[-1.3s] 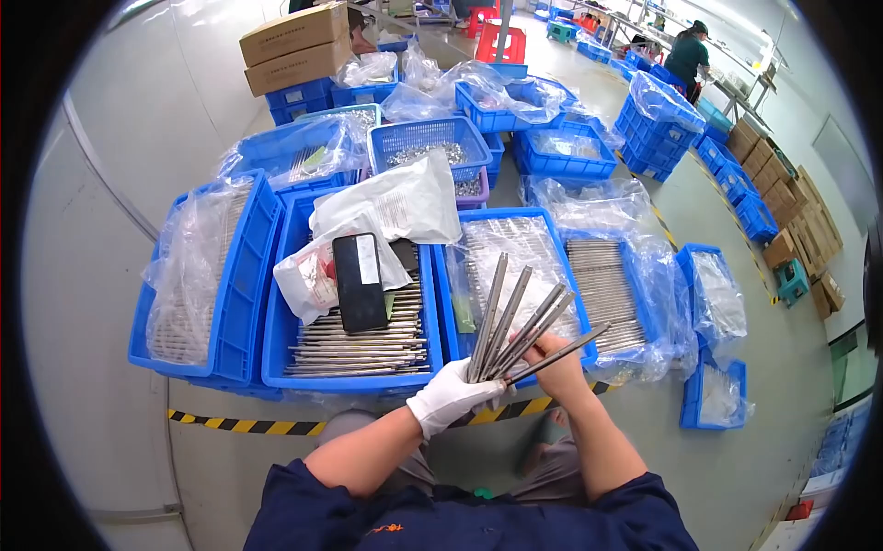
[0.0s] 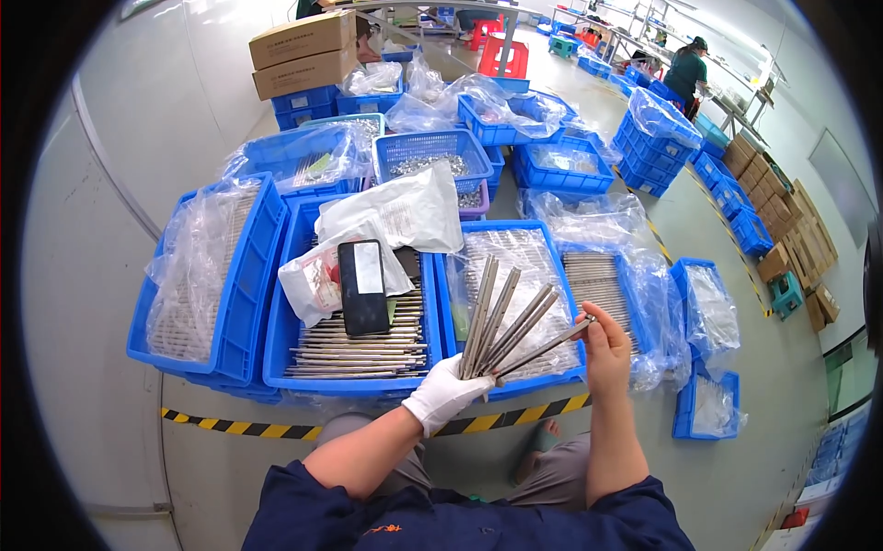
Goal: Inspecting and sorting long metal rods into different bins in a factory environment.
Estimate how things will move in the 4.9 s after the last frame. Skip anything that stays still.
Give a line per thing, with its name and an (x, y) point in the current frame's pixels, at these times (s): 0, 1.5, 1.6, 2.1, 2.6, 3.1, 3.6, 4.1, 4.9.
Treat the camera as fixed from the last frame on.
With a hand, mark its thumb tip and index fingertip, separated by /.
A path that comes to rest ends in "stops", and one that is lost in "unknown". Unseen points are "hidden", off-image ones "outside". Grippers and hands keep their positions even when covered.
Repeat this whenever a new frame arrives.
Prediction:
bundle of long metal rods: (494, 335) (489, 330) (484, 328) (474, 326) (475, 329) (479, 333) (460, 320) (493, 347) (491, 347)
small metal nut: (589, 320) hidden hidden hidden hidden hidden hidden (576, 328) (556, 338)
left hand: (495, 379)/(494, 372) (490, 378)/(490, 368) (485, 376)/(485, 368) (480, 372)/(481, 360) (485, 377)/(485, 362) (483, 382)/(488, 367) (468, 364)/(473, 350) (487, 399)/(486, 387) (487, 394)/(485, 379)
right hand: (592, 323)/(585, 304) (533, 363)/(534, 343) (513, 365)/(512, 347) (499, 364)/(493, 351) (520, 354)/(516, 343) (513, 374)/(500, 385) (484, 437)/(475, 445) (583, 326)/(571, 321) (560, 342)/(557, 333)

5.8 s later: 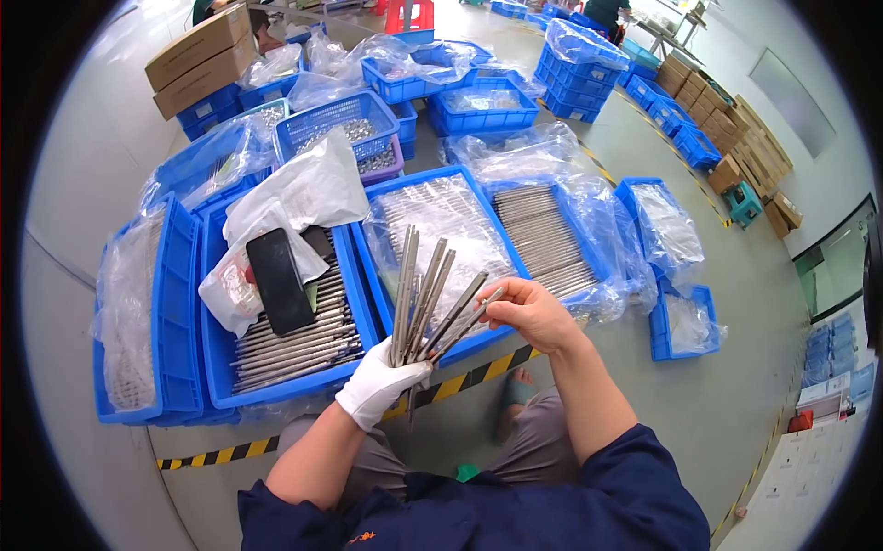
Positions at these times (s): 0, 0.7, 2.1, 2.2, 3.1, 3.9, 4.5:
bundle of long metal rods: (419, 314) (410, 305) (435, 330) (436, 331) (417, 330) (410, 324) (396, 321)
small metal nut: (486, 302) hidden (494, 286) (493, 289) (484, 300) hidden hidden
left hand: (429, 368)/(426, 348) (428, 352)/(427, 326) (445, 377)/(450, 360) (446, 378)/(451, 362) (434, 365)/(433, 360) (428, 359)/(429, 354) (417, 350)/(418, 340)
right hand: (489, 307)/(481, 298) (436, 339)/(429, 334) (506, 277)/(495, 274) (502, 284)/(491, 281) (488, 296)/(483, 290) (460, 319)/(456, 309) (473, 303)/(464, 302)

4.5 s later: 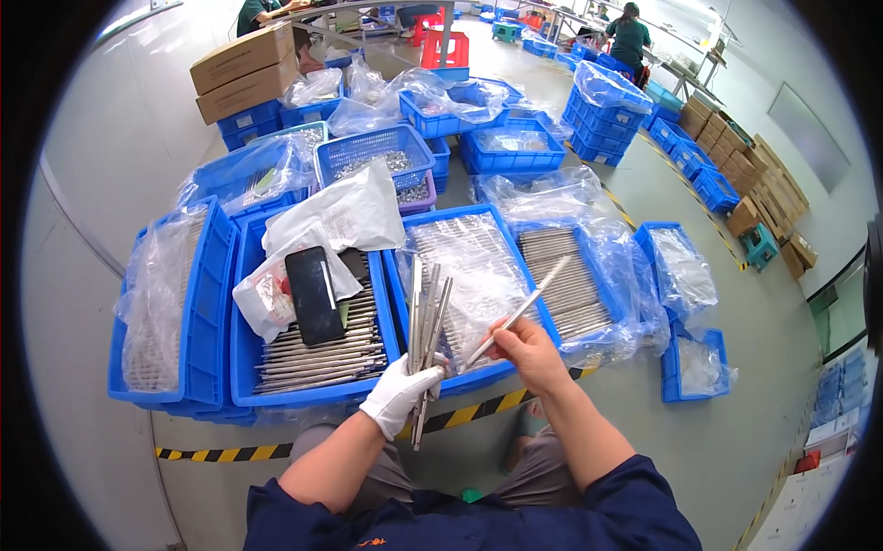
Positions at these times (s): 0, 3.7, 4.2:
left hand: (441, 370)/(443, 362) (428, 370)/(424, 351) (430, 369)/(429, 352)

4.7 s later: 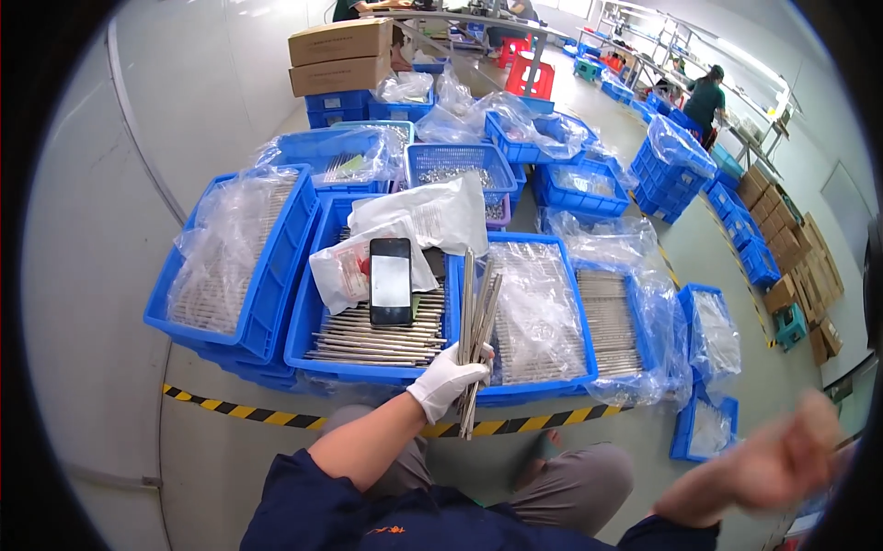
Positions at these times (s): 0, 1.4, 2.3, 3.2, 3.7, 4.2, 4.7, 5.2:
bundle of long metal rods: (473, 337) (505, 364) (507, 375) (498, 372) (496, 356) (477, 341) (482, 345) (510, 379)
small metal nut: hidden (559, 333) (555, 355) hidden hidden hidden hidden (581, 339)
left hand: (484, 370)/(486, 357) (503, 402)/(509, 394) (505, 409)/(510, 404) (499, 402)/(503, 397) (506, 385)/(505, 380) (495, 371)/(497, 356) (498, 375)/(499, 358) (502, 410)/(514, 402)

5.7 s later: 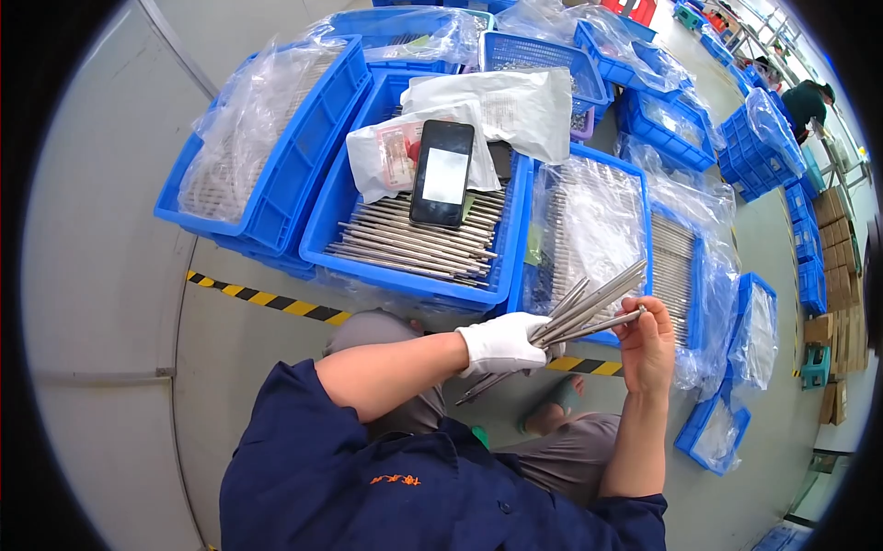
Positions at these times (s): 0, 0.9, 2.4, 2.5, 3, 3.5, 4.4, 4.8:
bundle of long metal rods: (559, 326) (553, 315) (551, 336) (552, 338) (544, 334) (523, 338) (511, 277) (537, 353)
left hand: (543, 361)/(555, 356) (553, 352)/(556, 345) (558, 361)/(550, 367) (560, 366)/(549, 370) (553, 361)/(539, 364) (554, 354)/(546, 354) (527, 288)/(532, 260) (527, 381)/(546, 378)
right hand: (646, 314)/(642, 299) (578, 326)/(579, 312) (648, 296)/(640, 287) (646, 304)/(638, 293) (600, 326)/(594, 312) (569, 327)/(564, 320) (488, 443)/(477, 438) (657, 306)/(646, 289)

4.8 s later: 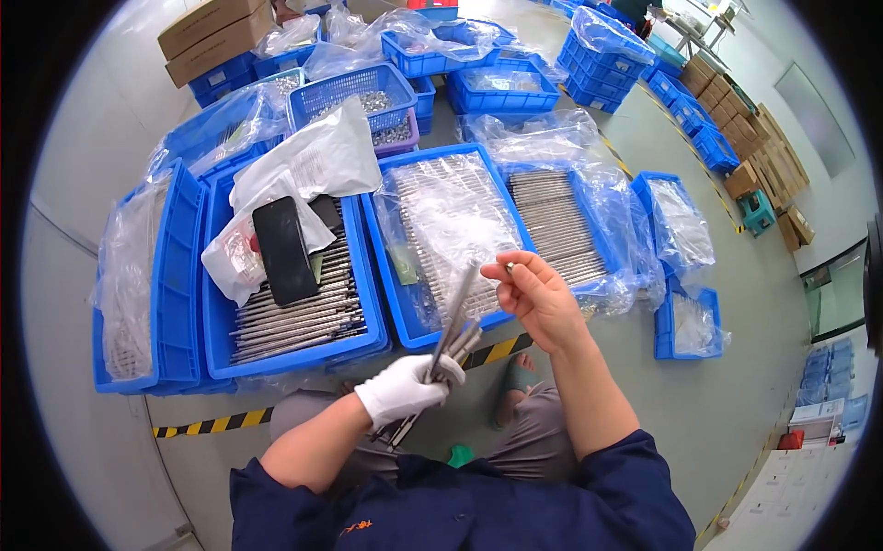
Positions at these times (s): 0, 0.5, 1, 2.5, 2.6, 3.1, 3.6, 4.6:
bundle of long metal rods: (439, 365) (441, 376) (411, 355) (419, 341) (415, 342) (429, 367) (212, 188) (210, 148)
left hand: (443, 394)/(461, 383) (446, 394)/(462, 387) (444, 360)/(425, 281) (425, 359)/(414, 339) (447, 380)/(433, 358) (456, 400)/(449, 381) (246, 247)/(247, 236) (201, 163)/(197, 162)
right hand: (520, 268)/(501, 259) (485, 305)/(474, 296) (519, 267)/(503, 272) (477, 337)/(439, 337) (469, 343)/(446, 338) (455, 369)/(436, 364) (417, 286)/(413, 276) (372, 302)/(382, 280)

